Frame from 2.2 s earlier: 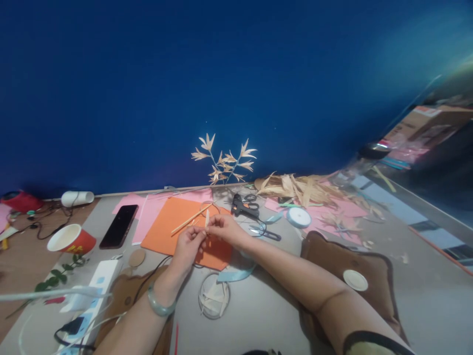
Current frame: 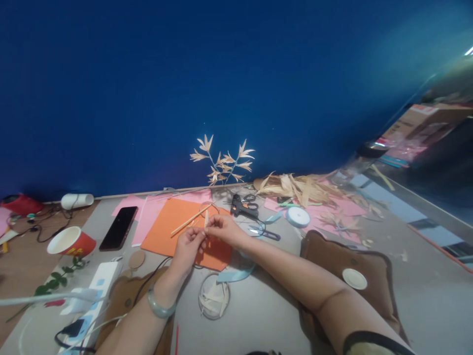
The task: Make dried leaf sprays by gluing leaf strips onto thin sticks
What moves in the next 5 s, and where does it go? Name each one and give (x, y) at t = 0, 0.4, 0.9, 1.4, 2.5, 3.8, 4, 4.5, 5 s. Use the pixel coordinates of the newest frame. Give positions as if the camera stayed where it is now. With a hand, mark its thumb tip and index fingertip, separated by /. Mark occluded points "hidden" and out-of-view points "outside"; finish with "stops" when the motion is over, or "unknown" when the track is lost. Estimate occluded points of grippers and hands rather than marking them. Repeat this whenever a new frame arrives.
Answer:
thin stick with a dried leaf strip at its tip: (206, 220) (206, 219) (207, 219) (205, 221) (207, 220) (207, 220) (207, 221) (194, 217) (191, 217)
left hand: (207, 230)/(207, 235) (206, 230)/(204, 234) (205, 230)/(204, 234) (204, 229)/(204, 233) (207, 230)/(204, 232) (207, 230)/(205, 234) (205, 230)/(204, 233) (195, 224)/(195, 229) (193, 227)/(192, 230)
right hand: (204, 230)/(208, 230) (203, 230)/(207, 229) (203, 230)/(208, 229) (203, 229)/(206, 229) (205, 226)/(208, 228) (204, 227)/(209, 230) (203, 226)/(208, 229) (254, 179)/(220, 180) (266, 179)/(231, 188)

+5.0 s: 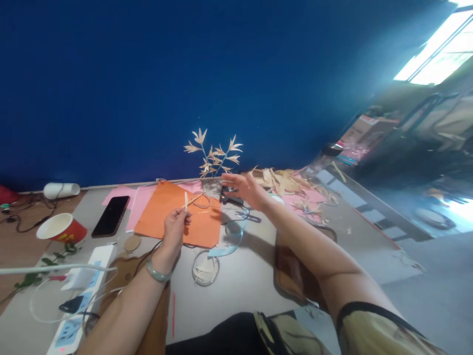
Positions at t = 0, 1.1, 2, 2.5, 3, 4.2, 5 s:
thin stick with a dried leaf strip at its tip: (186, 202) (177, 201) (174, 199) (175, 198) (177, 198) (180, 200) (183, 200)
left hand: (188, 210)/(187, 213) (179, 209)/(178, 211) (175, 206)/(175, 207) (177, 206)/(177, 208) (179, 205)/(179, 207) (182, 206)/(180, 209) (186, 208)/(184, 210)
right hand: (253, 166)/(224, 175) (241, 238)/(236, 232) (183, 212)/(188, 212) (189, 205)/(190, 209) (190, 205)/(193, 207) (235, 215)/(233, 214) (273, 229)/(268, 224)

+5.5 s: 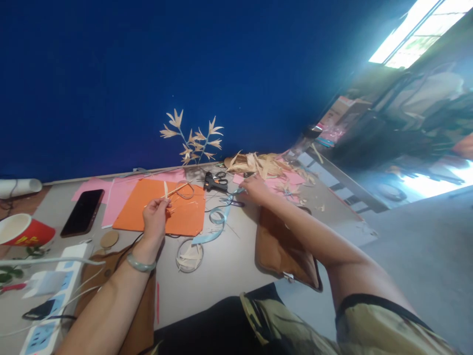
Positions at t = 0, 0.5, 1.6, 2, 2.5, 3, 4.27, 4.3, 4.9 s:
light blue satin ribbon: (209, 237) (209, 237) (209, 237) (204, 238) (222, 222) (233, 215) (224, 220) stops
right hand: (243, 194)/(241, 190) (240, 190)/(239, 191) (221, 241)/(221, 243) (211, 241)/(213, 238) (219, 223)/(222, 225) (233, 227)/(233, 228) (195, 252)/(196, 252) (194, 254)/(197, 253) (190, 257)/(193, 256)

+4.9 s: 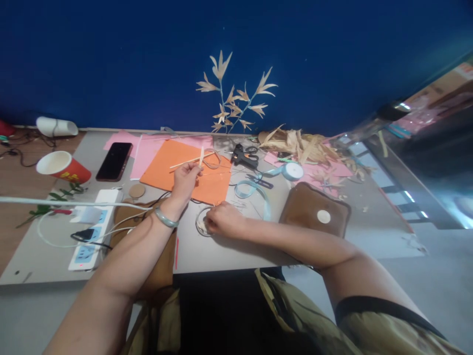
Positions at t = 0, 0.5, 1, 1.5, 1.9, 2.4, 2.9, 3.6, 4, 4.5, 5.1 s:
thin stick with a dried leaf strip at its tip: (202, 158) (202, 158) (201, 153) (194, 147) (198, 147) (211, 153) stops
pale dried leaf strip: hidden (210, 206) (223, 148) (216, 142) (211, 151) (220, 156) (216, 148) stops
left hand: (202, 167)/(200, 168) (203, 166)/(201, 169) (202, 163)/(201, 164) (197, 156)/(197, 160) (201, 157)/(199, 160) (210, 163)/(208, 166) stops
right hand: (210, 223)/(212, 224) (211, 208)/(212, 210) (220, 153)/(224, 155) (215, 145)/(217, 149) (213, 152)/(212, 155) (212, 159)/(213, 162) (212, 152)/(215, 158) stops

